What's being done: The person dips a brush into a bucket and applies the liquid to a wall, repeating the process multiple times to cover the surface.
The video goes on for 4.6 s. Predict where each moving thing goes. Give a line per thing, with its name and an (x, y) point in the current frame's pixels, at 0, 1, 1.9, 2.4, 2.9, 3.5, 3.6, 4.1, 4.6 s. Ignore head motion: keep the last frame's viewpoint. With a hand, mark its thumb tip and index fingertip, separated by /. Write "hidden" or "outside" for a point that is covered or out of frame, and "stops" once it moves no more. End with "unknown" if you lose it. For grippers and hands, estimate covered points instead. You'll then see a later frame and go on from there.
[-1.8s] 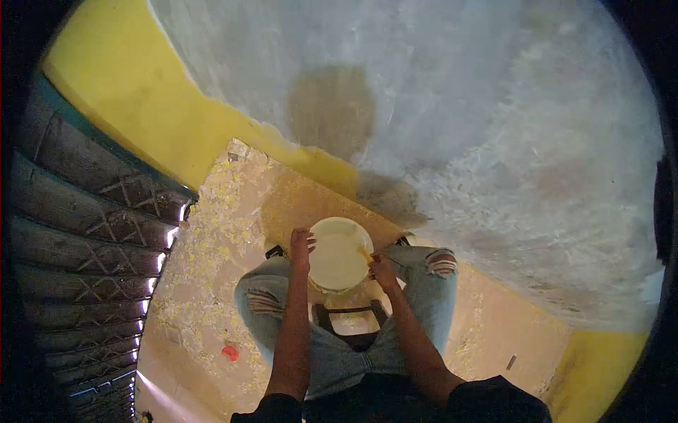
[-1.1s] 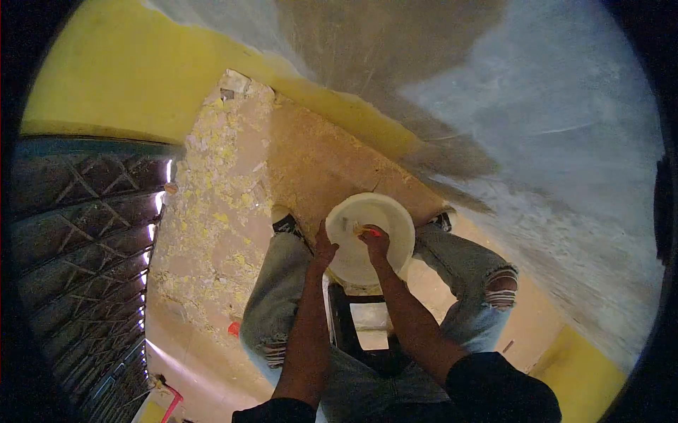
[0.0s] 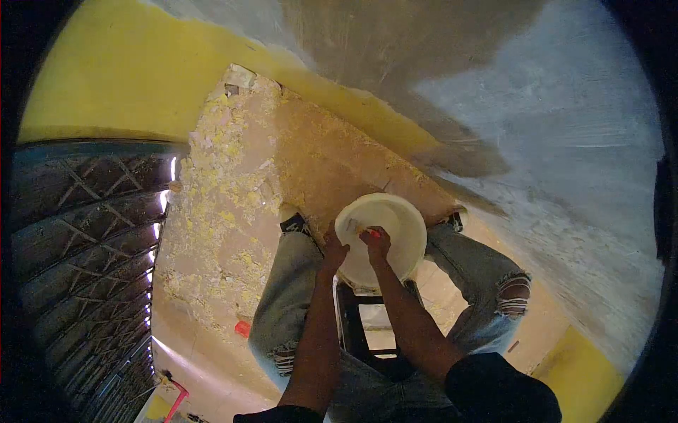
paintbrush with yellow handle: (360, 231) (360, 238) (365, 244) (355, 237) (363, 249) (355, 242) (371, 240) (407, 249) (431, 236)
left hand: (348, 247)/(333, 219) (347, 248)/(334, 219) (344, 259)/(334, 232) (347, 251)/(337, 221) (347, 251)/(333, 219) (350, 248)/(337, 220) (345, 247)/(336, 221) (344, 245)/(333, 225) (341, 245)/(335, 237)
right hand: (366, 230)/(368, 227) (365, 235)/(365, 231) (367, 235)/(368, 236) (357, 238)/(360, 234) (373, 239)/(376, 243) (357, 243)/(359, 237) (371, 240)/(373, 236) (424, 262)/(417, 254) (424, 254)/(422, 249)

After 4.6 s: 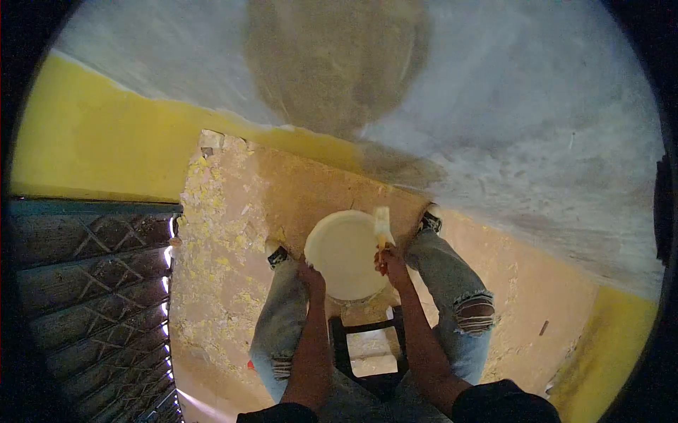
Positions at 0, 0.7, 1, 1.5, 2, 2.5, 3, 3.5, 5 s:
paintbrush with yellow handle: (382, 234) (377, 208) (380, 191) (396, 188) (412, 190) (397, 192) (451, 199) (420, 200) (486, 192)
left hand: (316, 265)/(310, 259) (353, 246)/(352, 241) (360, 265)/(358, 255) (363, 263)/(358, 250) (371, 261)/(368, 247) (378, 257)/(374, 244) (381, 257)/(378, 244) (386, 254)/(383, 240) (373, 256)/(372, 243)
right hand: (379, 252)/(377, 248) (375, 201)/(373, 207) (373, 194)/(375, 203) (393, 199)/(389, 198) (410, 202)/(407, 201) (397, 201)/(391, 202) (441, 222)/(431, 220) (418, 210)/(413, 212) (489, 210)/(473, 206)

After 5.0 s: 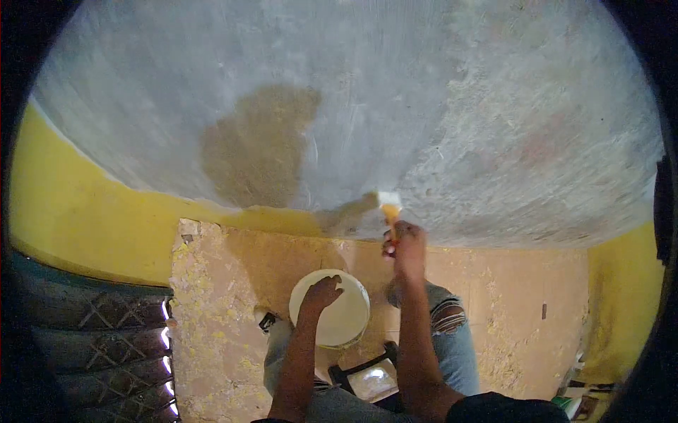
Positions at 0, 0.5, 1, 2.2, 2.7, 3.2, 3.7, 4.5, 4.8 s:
paintbrush with yellow handle: (391, 210) (406, 207) (383, 236) (411, 213) (459, 177) (381, 235) (367, 255) (382, 223) (363, 241)
left hand: (341, 291)/(338, 282) (355, 280)/(353, 274) (352, 268)/(348, 271) (354, 272)/(351, 272) (355, 267)/(354, 269) (356, 271)/(353, 270) (354, 271)/(351, 271) (350, 273)/(347, 272) (348, 270)/(345, 270)
right hand: (396, 221)/(386, 223) (407, 224)/(399, 221) (386, 245)/(379, 249) (418, 224)/(408, 229) (457, 207)/(442, 202) (381, 246)/(376, 250) (367, 260)/(363, 263) (385, 236)/(378, 236) (364, 251)/(360, 255)

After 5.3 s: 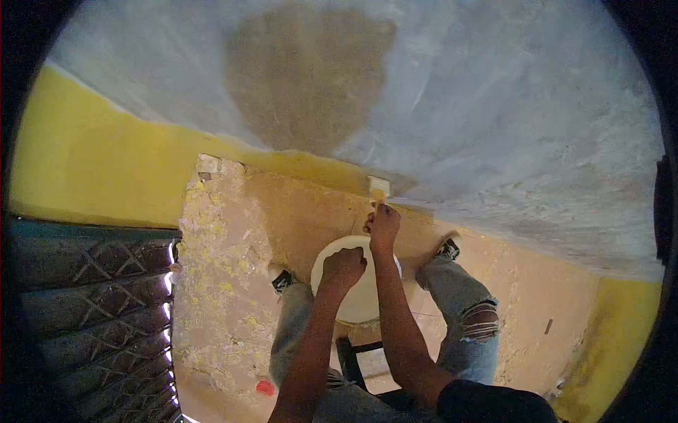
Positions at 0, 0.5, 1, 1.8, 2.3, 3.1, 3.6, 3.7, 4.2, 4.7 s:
paintbrush with yellow handle: (378, 195) (374, 199) (375, 212) (395, 238) (384, 220) (359, 197) (384, 217) (391, 207) (407, 201) (393, 218)
right hand: (379, 205)/(369, 211) (374, 211)/(368, 212) (379, 218)/(372, 223) (401, 255)/(399, 262) (383, 230)/(377, 236) (358, 209)/(352, 215) (384, 224)/(378, 231) (391, 217)/(384, 223) (406, 220)/(395, 222) (394, 223)/(387, 228)

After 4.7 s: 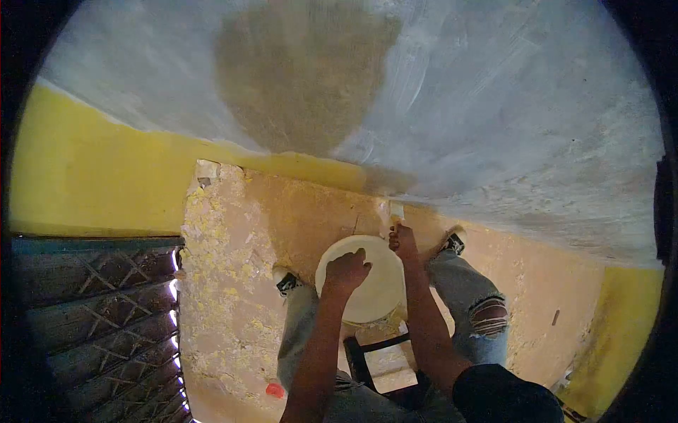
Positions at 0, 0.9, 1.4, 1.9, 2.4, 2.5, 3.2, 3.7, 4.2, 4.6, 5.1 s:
paintbrush with yellow handle: (396, 216) (421, 213) (398, 216) (392, 233) (398, 254) (396, 239) (384, 206) (394, 208) (381, 213) stops
right hand: (397, 221)/(390, 226) (421, 226)/(412, 229) (400, 224)/(395, 230) (392, 244)/(392, 248) (396, 265)/(395, 270) (393, 253)/(393, 256) (385, 213)/(380, 220) (395, 218)/(389, 221) (380, 219)/(376, 226) (373, 214)/(372, 218) (381, 214)/(376, 221)

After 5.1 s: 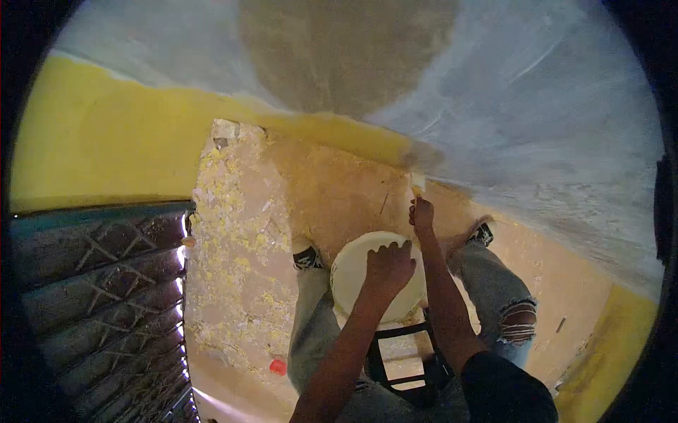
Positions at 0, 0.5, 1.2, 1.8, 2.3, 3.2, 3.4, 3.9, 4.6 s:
paintbrush with yellow handle: (417, 187) (401, 175) (417, 204) (427, 191) (423, 194) (457, 200) (446, 192) (430, 200) (475, 206)
right hand: (418, 194)/(412, 200) (400, 175)/(395, 185) (421, 211)/(413, 217) (427, 196)/(420, 200) (424, 194)/(418, 198) (453, 214)/(446, 215) (444, 203)/(438, 204) (431, 202)/(425, 211) (470, 223)/(461, 222)

